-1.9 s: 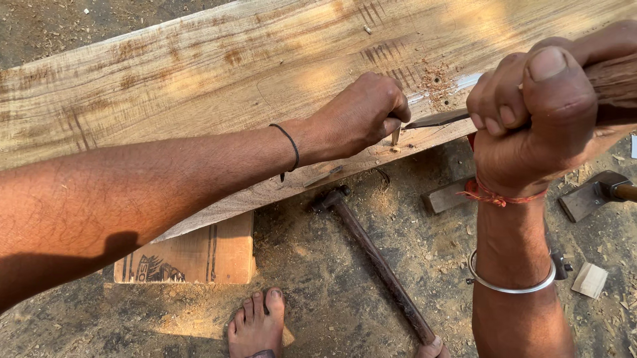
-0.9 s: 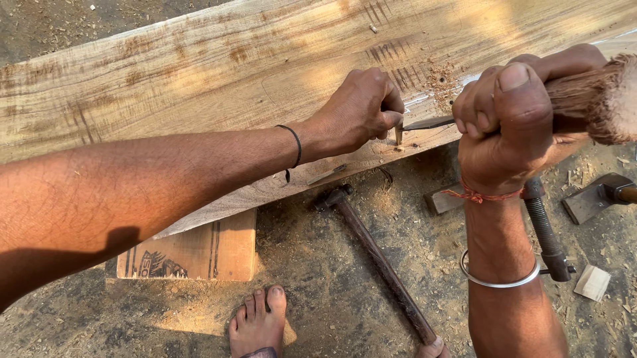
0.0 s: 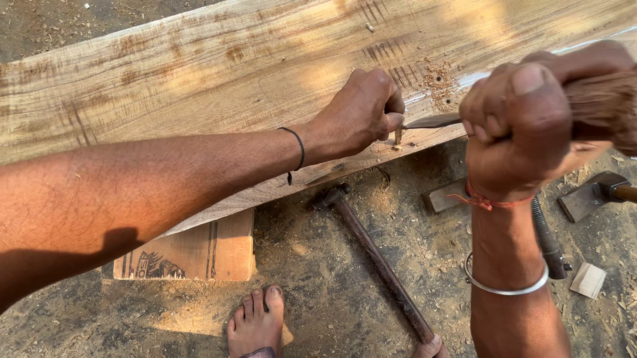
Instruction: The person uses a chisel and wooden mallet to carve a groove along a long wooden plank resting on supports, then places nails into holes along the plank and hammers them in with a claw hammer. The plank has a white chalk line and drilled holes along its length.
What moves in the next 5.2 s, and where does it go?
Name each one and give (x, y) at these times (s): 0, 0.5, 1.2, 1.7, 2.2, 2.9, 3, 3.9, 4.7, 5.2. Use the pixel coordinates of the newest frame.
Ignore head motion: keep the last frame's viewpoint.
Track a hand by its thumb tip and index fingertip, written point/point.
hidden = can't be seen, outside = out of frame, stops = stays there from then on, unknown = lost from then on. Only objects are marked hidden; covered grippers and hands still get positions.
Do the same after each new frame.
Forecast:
wooden-handled chisel: (518, 111) (537, 111) (492, 103) (503, 101) (530, 98) (482, 94) (527, 96) (480, 94) (441, 215) (410, 233)
small wooden peg: (398, 132) (399, 133) (400, 132) (400, 131) (402, 131) (399, 129) (401, 130) (400, 127) (405, 89) (433, 70)
left hand: (400, 115)/(396, 125) (394, 115)/(391, 128) (397, 115)/(386, 134) (274, 293)/(272, 282) (271, 304)/(266, 290) (275, 304)/(269, 285) (272, 304)/(269, 286) (274, 303)/(271, 284) (274, 295)/(263, 282) (293, 297)/(287, 278)
right hand: (544, 69)/(524, 106) (510, 88)/(526, 95) (490, 82)/(502, 90) (530, 66)/(516, 99) (489, 76)/(499, 82) (483, 59)/(487, 79) (489, 60)/(491, 76) (475, 51)/(492, 61) (395, 180)/(403, 189) (389, 199)/(411, 190)

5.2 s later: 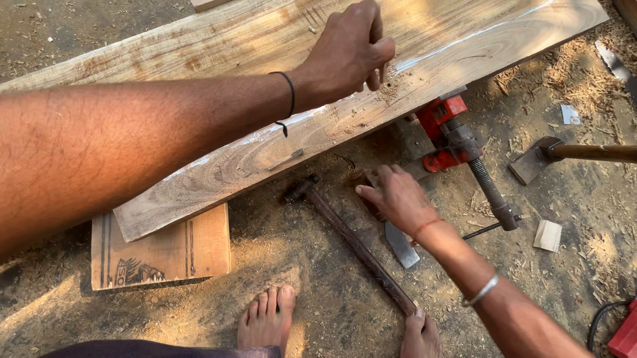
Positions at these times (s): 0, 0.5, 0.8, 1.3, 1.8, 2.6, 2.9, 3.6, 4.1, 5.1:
small wooden peg: (383, 70) (467, 69) (446, 68) (443, 67) (447, 76) (444, 80) (444, 73) (437, 72) (422, 54) (399, 44)
left hand: (282, 302)/(274, 285) (292, 313)/(291, 290) (296, 310)/(293, 291) (292, 310)/(290, 290) (288, 310)/(290, 286) (289, 309)/(288, 289) (288, 304)/(289, 288) (288, 311)/(289, 290) (288, 311)/(288, 292) (293, 312)/(291, 296)
right hand: (357, 187)/(378, 178) (411, 313)/(422, 307) (430, 317)/(426, 326) (428, 318)/(421, 323) (424, 316)/(434, 320) (426, 318)/(431, 318) (417, 318)/(427, 316) (425, 313)/(431, 318) (420, 319)/(418, 323) (415, 333)/(430, 315)

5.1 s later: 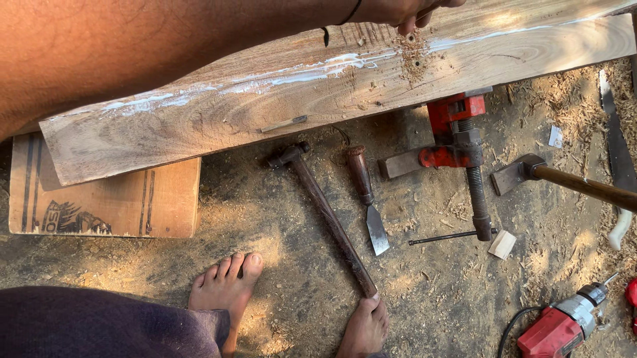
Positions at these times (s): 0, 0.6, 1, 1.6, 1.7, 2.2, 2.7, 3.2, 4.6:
ball-peen hammer with dark handle: (328, 215) (328, 215) (328, 215) (328, 215) (326, 218) (329, 218) (588, 174) (515, 168) (490, 149)
small wooden peg: (428, 11) (428, 11) (426, 12) (429, 15) (424, 16) (433, 30) (429, 52) (416, 50) (423, 58)
left hand: (248, 274)/(249, 257) (247, 278)/(252, 258) (247, 278)/(252, 259) (253, 273)/(257, 249) (251, 265)/(251, 249) (450, 27)/(438, 33) (433, 57)/(417, 53) (434, 54)/(414, 47) (430, 64)/(415, 59)
right hand: (361, 306)/(379, 293) (362, 297)/(380, 291) (373, 297)/(385, 297) (369, 256)/(372, 235) (341, 264)/(349, 243) (344, 266)/(347, 270) (528, 248)/(531, 232) (494, 219)/(474, 228) (497, 200)/(474, 209)

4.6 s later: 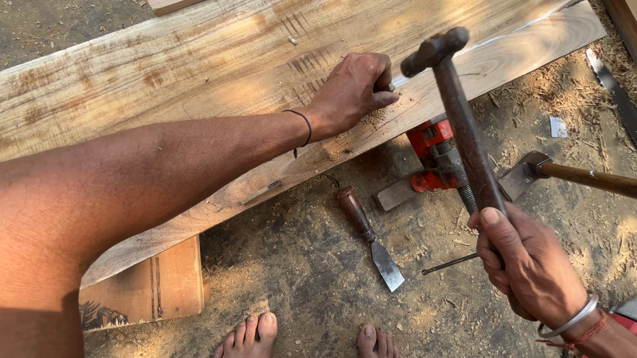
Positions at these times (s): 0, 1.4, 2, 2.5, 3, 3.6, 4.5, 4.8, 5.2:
ball-peen hammer with dark handle: (475, 164) (458, 179) (443, 180) (441, 182) (457, 182) (444, 194) (454, 189) (458, 187) (588, 231)
left hand: (395, 96)/(379, 96) (327, 66)/(314, 31) (331, 67)/(320, 31) (331, 68)/(321, 31) (333, 66)/(321, 29) (330, 69)/(319, 32) stops
right hand: (496, 214)/(479, 225) (483, 220)/(490, 243) (471, 216)/(476, 249) (458, 216)/(465, 250) (469, 210)/(474, 249) (458, 225)/(469, 254) (564, 228)/(520, 260) (474, 212)/(476, 250) (550, 246)/(502, 262)

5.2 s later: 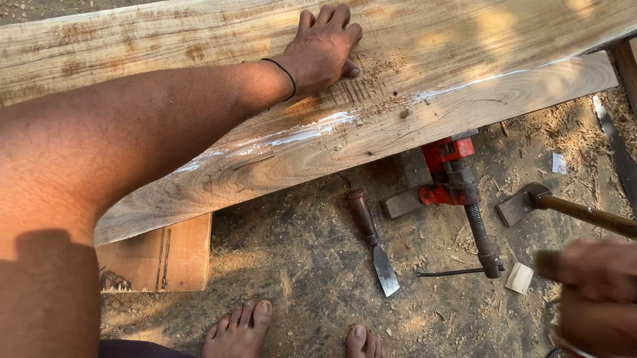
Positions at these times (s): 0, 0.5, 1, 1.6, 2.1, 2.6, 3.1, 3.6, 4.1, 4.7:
ball-peen hammer with dark handle: (587, 266) (599, 283) (611, 303) (615, 272) (470, 200) (461, 206) (465, 198) (454, 205) (446, 217) (441, 221)
left hand: (362, 72)/(356, 39) (362, 72)/(352, 42) (361, 71)/(355, 40) (361, 71)/(354, 41) (357, 75)/(352, 44) (356, 72)/(351, 44) (361, 74)/(356, 38) (356, 67)/(358, 35) (284, 144)/(259, 137) (303, 130)/(293, 132)
right hand: (552, 275)/(502, 285) (501, 261)/(472, 288) (541, 257)/(502, 284) (573, 256)/(526, 290) (487, 237)/(479, 279) (464, 228)/(463, 270) (483, 237)/(466, 265) (463, 238)/(456, 276) (453, 246)/(436, 282) (448, 248)/(433, 285)

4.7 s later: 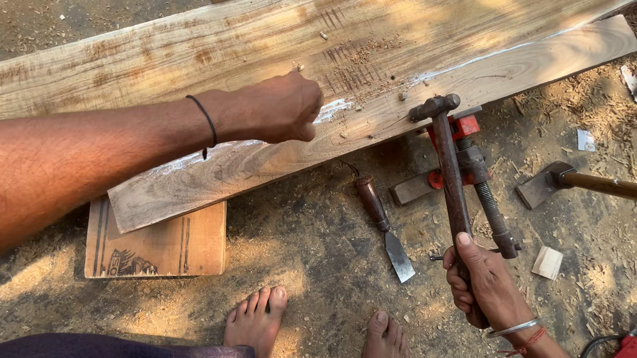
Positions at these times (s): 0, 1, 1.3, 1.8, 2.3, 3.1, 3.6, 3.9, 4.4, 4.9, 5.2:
ball-peen hammer with dark handle: (455, 204) (458, 213) (458, 212) (496, 143) (481, 143) (625, 214) (626, 225) (462, 155) (577, 113) (629, 217) (523, 106)
left hand: (309, 123)/(299, 124) (399, 48)/(407, 58) (404, 56)/(411, 65) (407, 67)/(409, 70) (408, 70)/(410, 71) (383, 55)/(391, 61) (360, 56)/(355, 48) (363, 59)/(354, 53) stops
right hand: (464, 230)/(451, 271) (465, 240)/(448, 279) (466, 239)/(446, 274) (506, 195)/(482, 214) (505, 178)/(479, 197) (619, 186)/(558, 200) (604, 183)/(547, 209) (484, 181)/(463, 213) (537, 175)/(502, 197) (608, 215)/(539, 217) (528, 177)/(502, 212)

